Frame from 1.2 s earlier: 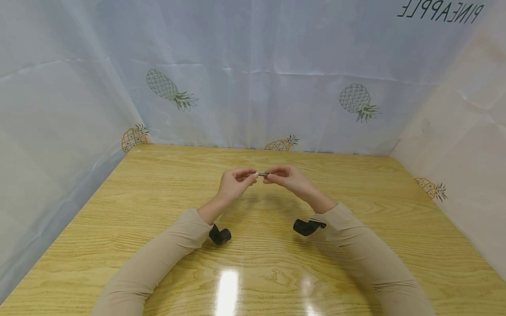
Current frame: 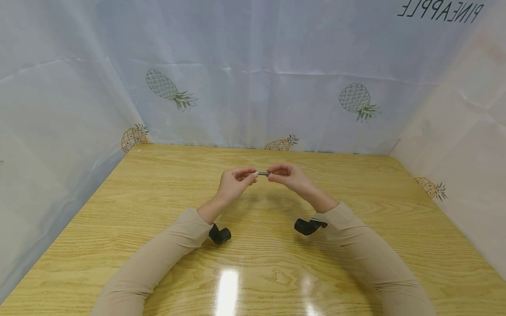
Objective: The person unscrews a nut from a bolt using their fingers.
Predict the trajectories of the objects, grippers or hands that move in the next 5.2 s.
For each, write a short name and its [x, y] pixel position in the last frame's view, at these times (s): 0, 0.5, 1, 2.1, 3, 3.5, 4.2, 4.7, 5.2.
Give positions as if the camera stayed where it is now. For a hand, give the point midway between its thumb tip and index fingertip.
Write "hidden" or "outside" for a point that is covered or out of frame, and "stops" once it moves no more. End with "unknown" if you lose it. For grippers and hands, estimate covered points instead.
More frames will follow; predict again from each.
silver metal bolt: [263, 174] [263, 176] [260, 179] [255, 185] [253, 192] [253, 195] stops
small silver nut: [270, 174] [271, 175] [274, 177] [281, 184] [282, 186] [282, 187] [281, 189] [282, 192] [282, 195]
left hand: [256, 173] [256, 175] [255, 178] [250, 185] [249, 191] [248, 194] [248, 197] [247, 193] [247, 189]
right hand: [267, 175] [269, 175] [272, 177] [280, 186] [281, 188] [282, 189] [282, 192] stops

